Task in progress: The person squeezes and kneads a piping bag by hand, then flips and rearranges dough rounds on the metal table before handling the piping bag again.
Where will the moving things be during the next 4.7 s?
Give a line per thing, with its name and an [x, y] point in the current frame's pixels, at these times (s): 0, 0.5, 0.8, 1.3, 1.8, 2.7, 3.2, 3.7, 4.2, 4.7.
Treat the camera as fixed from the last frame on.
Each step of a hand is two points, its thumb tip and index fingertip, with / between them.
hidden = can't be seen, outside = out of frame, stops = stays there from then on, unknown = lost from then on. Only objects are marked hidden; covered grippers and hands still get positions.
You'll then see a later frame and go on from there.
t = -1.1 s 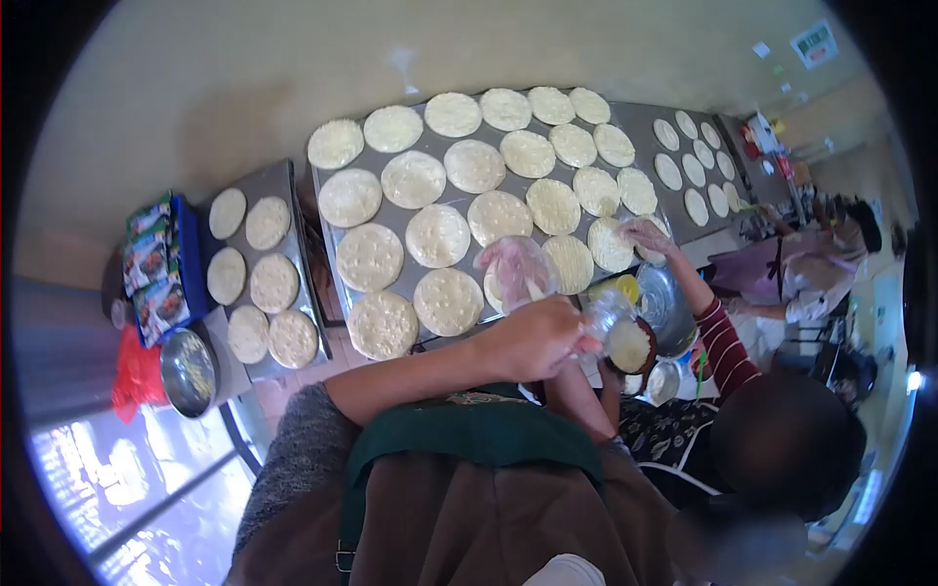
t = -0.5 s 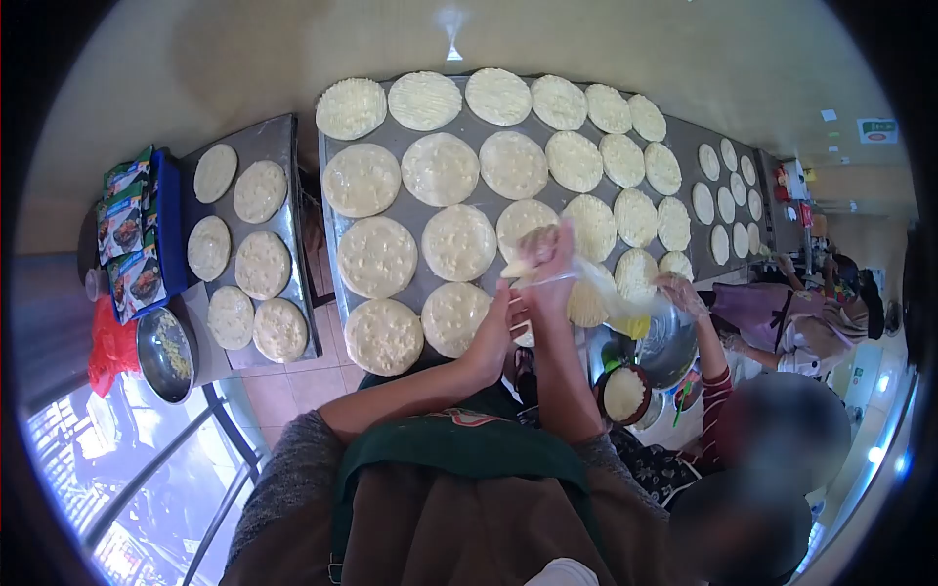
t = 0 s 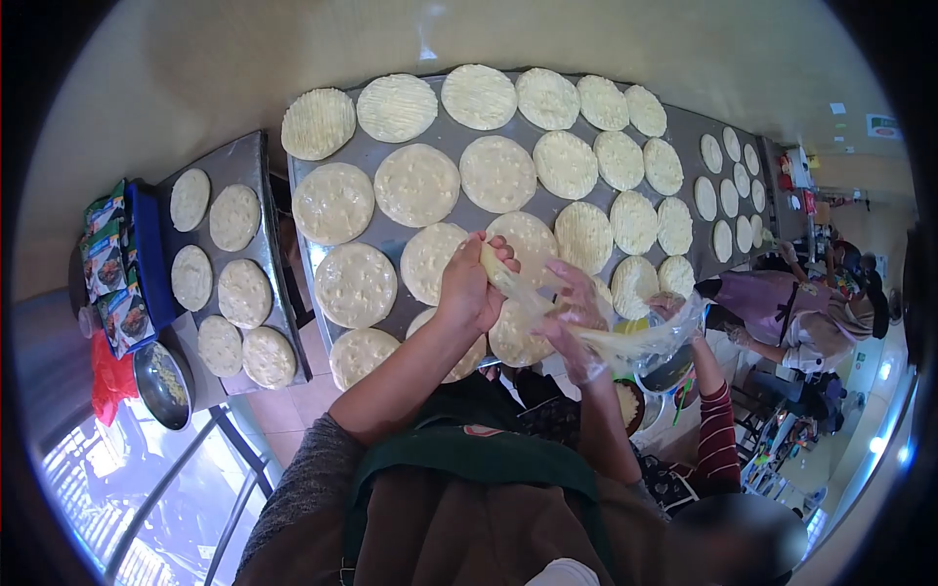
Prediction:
clear plastic piping bag: [564, 319] [542, 223] [540, 166] [507, 133] [496, 124] [527, 129] [547, 154] [563, 169] [569, 175] [575, 177]
left hand: [471, 231]/[490, 238] [506, 206]/[542, 215] [491, 167]/[527, 168] [476, 150]/[503, 142] [471, 146]/[497, 140] [491, 149]/[515, 153] [509, 164]/[533, 174] [523, 177]/[545, 189] [532, 183]/[552, 193] [539, 180]/[556, 189]
right hand: [548, 325]/[537, 324] [534, 226]/[535, 203] [538, 146]/[524, 171] [483, 124]/[491, 126] [471, 130]/[484, 119] [504, 138]/[511, 117] [529, 153]/[530, 143] [535, 158]/[540, 143] [564, 165]/[549, 153] [594, 173]/[561, 153]

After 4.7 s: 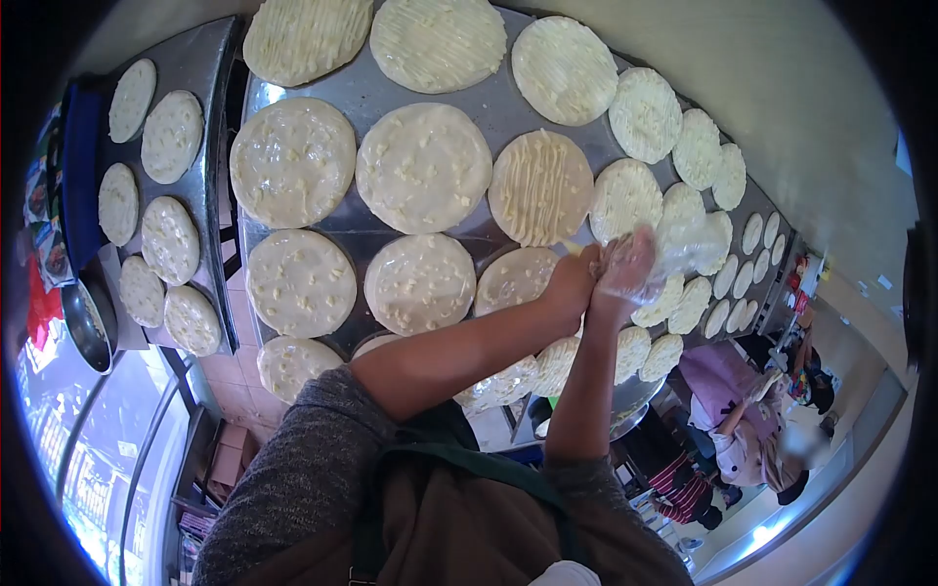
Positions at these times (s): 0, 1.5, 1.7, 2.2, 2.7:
clear plastic piping bag: [642, 255] [676, 189] [656, 239] [644, 243] [584, 201]
left hand: [598, 235]/[610, 251] [625, 193]/[640, 207] [613, 229]/[627, 245] [590, 215]/[621, 232] [533, 200]/[561, 196]
right hand: [666, 262]/[642, 214] [683, 223]/[670, 186] [658, 235]/[648, 202] [623, 223]/[624, 207] [536, 200]/[560, 177]

